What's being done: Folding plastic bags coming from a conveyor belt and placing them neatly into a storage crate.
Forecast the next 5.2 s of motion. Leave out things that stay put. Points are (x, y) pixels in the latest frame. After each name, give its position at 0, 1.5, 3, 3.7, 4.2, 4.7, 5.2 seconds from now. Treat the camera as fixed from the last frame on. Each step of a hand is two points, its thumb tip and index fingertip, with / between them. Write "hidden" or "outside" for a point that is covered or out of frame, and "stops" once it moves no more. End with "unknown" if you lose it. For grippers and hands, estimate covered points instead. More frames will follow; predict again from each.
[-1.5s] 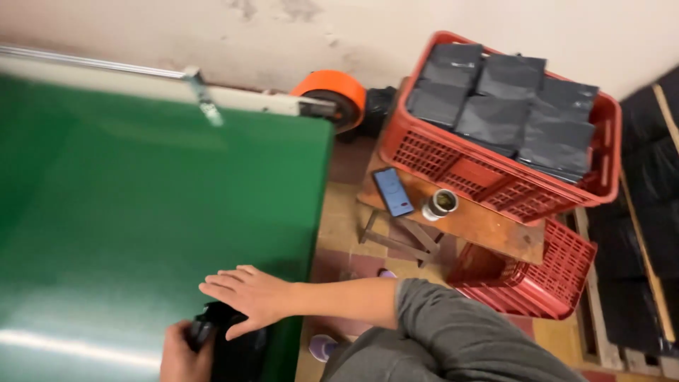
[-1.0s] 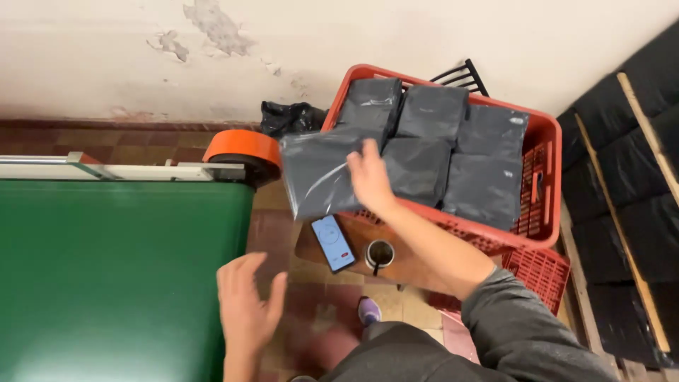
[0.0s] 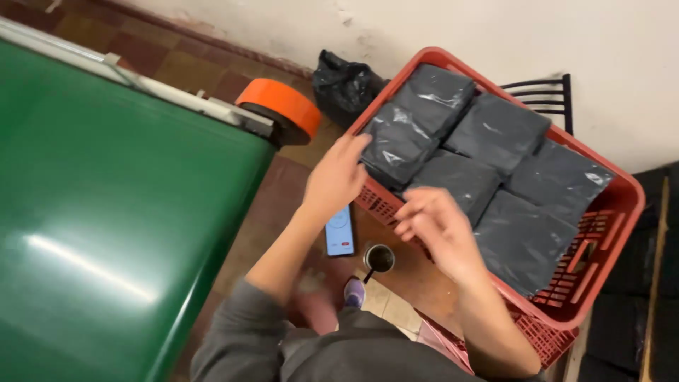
matte black plastic bag: hidden (109, 215) (120, 215) (97, 231) (137, 229) (154, 219) (145, 201)
glossy black plastic bag: hidden (14, 380) (14, 380) (14, 380) (14, 380) (14, 380) (41, 337)
left hand: (362, 167)/(368, 137) (180, 312)/(157, 299) (31, 229)/(9, 236) (59, 279)/(63, 275) (122, 246)/(136, 249) (108, 241)/(100, 248) outside
right hand: (417, 216)/(410, 197) (225, 202)/(238, 168) (107, 174)/(94, 156) (146, 210)/(132, 210) (167, 256)/(152, 257) (188, 211)/(191, 208) (69, 368)/(67, 355)

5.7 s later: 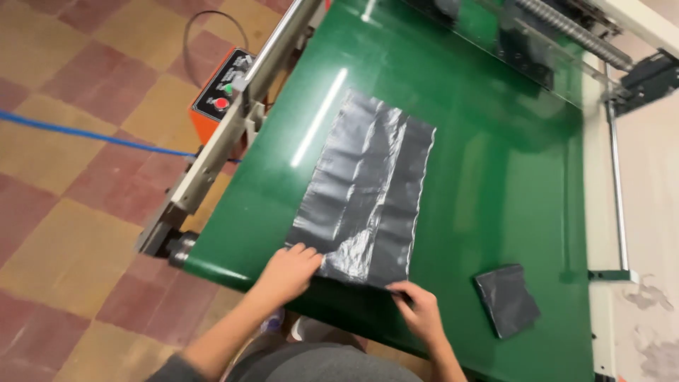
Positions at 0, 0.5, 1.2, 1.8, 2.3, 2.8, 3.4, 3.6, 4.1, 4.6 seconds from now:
glossy black plastic bag: (364, 191) (373, 186) (370, 192) (369, 194) (358, 215) (348, 217) (470, 275) (449, 270) (446, 243) outside
left hand: (305, 274)/(316, 263) (369, 118)/(364, 113) (383, 142)/(387, 149) (357, 184)/(366, 160) (383, 189)/(371, 206) (379, 191)/(365, 181) (525, 262)/(512, 251) (508, 263)/(497, 252) (539, 285)/(539, 267) outside
right hand: (395, 296)/(392, 287) (452, 155)/(453, 153) (429, 141)/(431, 133) (415, 208)/(417, 203) (375, 236)/(372, 224) (388, 228)/(385, 230) (548, 298)/(569, 305) (527, 293)/(549, 297) (568, 322)/(618, 318) outside

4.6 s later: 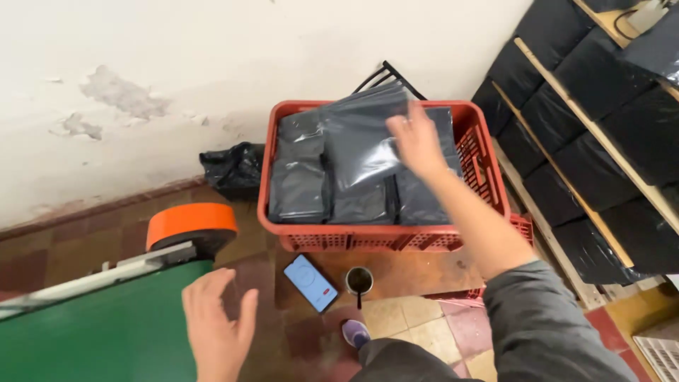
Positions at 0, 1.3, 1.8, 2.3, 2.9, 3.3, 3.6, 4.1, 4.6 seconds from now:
glossy black plastic bag: (366, 138) (416, 118) hidden hidden hidden hidden hidden hidden hidden
left hand: (251, 291)/(227, 273) (394, 137)/(384, 110) outside outside outside outside outside outside outside
right hand: (393, 117)/(397, 110) (390, 126)/(395, 104) (319, 245)/(307, 236) outside outside outside outside outside outside

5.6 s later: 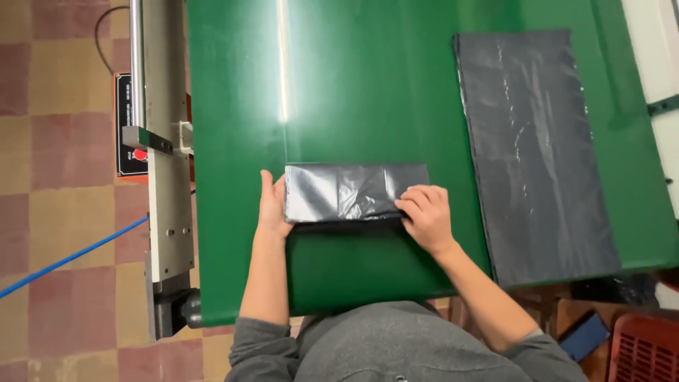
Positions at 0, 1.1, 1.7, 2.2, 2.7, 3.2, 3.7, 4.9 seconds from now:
glossy black plastic bag: (355, 194) (327, 168) (348, 189) (361, 192) stops
matte black plastic bag: (533, 154) (533, 154) (533, 154) (533, 154) (487, 120) (474, 151) (479, 155) (498, 177)
left hand: (261, 172)/(304, 169) (278, 211)/(279, 184) (324, 179)/(310, 184) (432, 265)/(441, 228) (470, 234)/(468, 228) (429, 95)/(422, 101) (443, 100)/(430, 86) (468, 215)/(467, 212)
right hand: (403, 211)/(399, 204) (321, 198)/(326, 158) (368, 196)/(360, 199) (458, 262)/(468, 225) (571, 232)/(560, 214) (535, 91)/(539, 84) (508, 93)/(511, 81) (506, 222)/(500, 200)

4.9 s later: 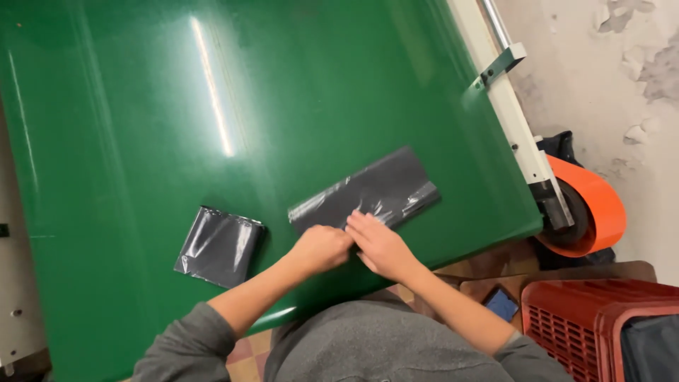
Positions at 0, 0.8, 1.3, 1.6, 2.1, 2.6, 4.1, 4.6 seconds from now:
matte black plastic bag: (366, 196) (400, 196) (281, 237) (250, 248) (259, 304) outside hidden hidden
glossy black plastic bag: hidden hidden hidden hidden hidden hidden (224, 253) (209, 268)
left hand: (339, 242)/(338, 238) (380, 179)/(361, 173) (261, 236)/(245, 228) (238, 233)/(210, 223) (246, 282)/(243, 267) outside (300, 349)/(282, 328) (289, 341)/(272, 321)
right hand: (365, 248)/(353, 227) (413, 213)/(409, 212) (308, 233)/(318, 199) (272, 243)/(281, 210) (281, 296)/(281, 272) outside (667, 320)/outside (317, 345)/(292, 309)

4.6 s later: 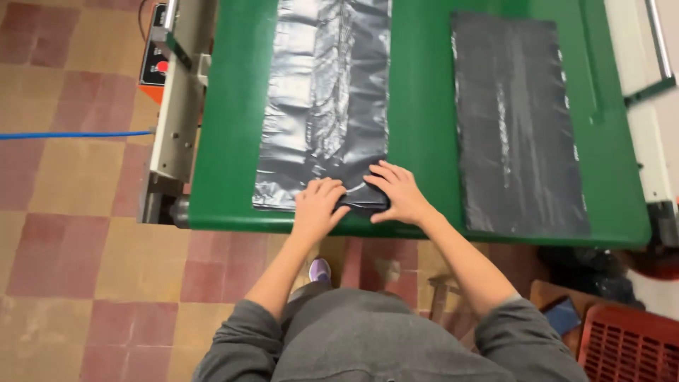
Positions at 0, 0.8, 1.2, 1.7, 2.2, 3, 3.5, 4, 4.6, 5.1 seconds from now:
glossy black plastic bag: (326, 101) (364, 123) (364, 125) (368, 116) (361, 125) (350, 155) (352, 150) (352, 140) stops
matte black plastic bag: (517, 125) (517, 125) (517, 125) (517, 125) (517, 125) (517, 125) (517, 125) (509, 108) (493, 130) (476, 143)
left hand: (348, 211)/(341, 186) (314, 135)/(311, 134) (322, 70)/(313, 69) (327, 61)/(316, 54) (292, 92)/(326, 106) (335, 141)/(332, 153) (336, 129)/(325, 116) (462, 223)/(472, 204) (456, 85)/(452, 96) (445, 85)/(432, 74)
right hand: (372, 220)/(367, 177) (432, 169)/(428, 153) (422, 63)/(421, 61) (398, 80)/(403, 68) (402, 148)/(402, 143) (341, 189)/(339, 181) (380, 189)/(383, 177) (488, 224)/(504, 182) (556, 112)/(563, 108) (505, 101)/(511, 91)

